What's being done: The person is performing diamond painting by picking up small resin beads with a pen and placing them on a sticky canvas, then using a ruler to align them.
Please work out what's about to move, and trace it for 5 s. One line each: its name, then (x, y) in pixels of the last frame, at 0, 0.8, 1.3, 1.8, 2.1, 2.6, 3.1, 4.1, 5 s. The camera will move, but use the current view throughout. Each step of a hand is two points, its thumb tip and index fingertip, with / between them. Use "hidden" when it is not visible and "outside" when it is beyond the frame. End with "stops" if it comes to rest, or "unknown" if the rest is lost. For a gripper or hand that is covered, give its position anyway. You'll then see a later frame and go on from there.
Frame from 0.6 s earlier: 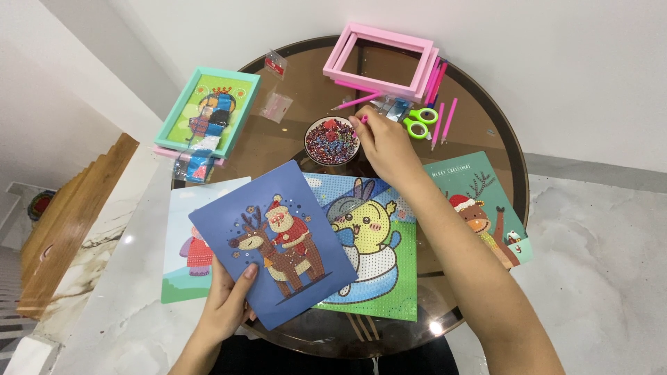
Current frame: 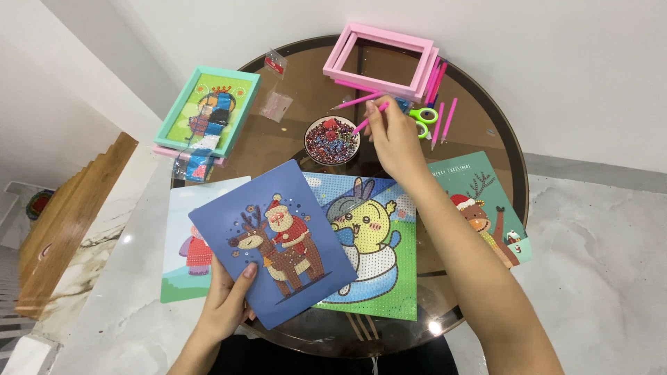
right hand: (369, 106)/(366, 116) (366, 112)/(368, 122) (366, 111)/(368, 121) (359, 116)/(360, 125) (356, 118)/(360, 126) (357, 118)/(360, 127) (356, 119)/(358, 127) (359, 116)/(361, 126) (380, 101)/(373, 111)

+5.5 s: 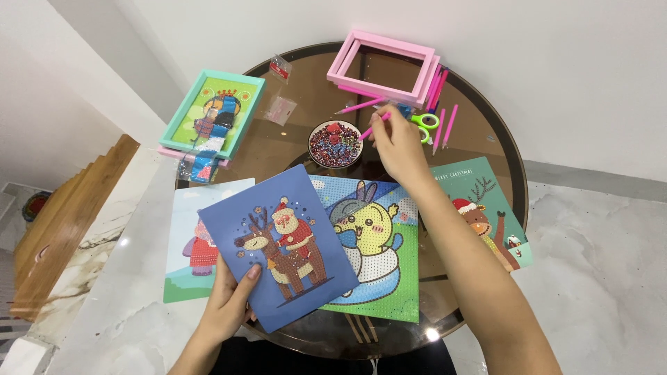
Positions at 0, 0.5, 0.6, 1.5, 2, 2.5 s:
pink diamond painting pen: (374, 127) (375, 126) (375, 126) (351, 123) (313, 188) (306, 189)
right hand: (374, 118)/(371, 125) (372, 115)/(373, 123) (372, 115)/(374, 124) (371, 110)/(356, 115) (302, 198)/(301, 189) (293, 195)/(283, 203)

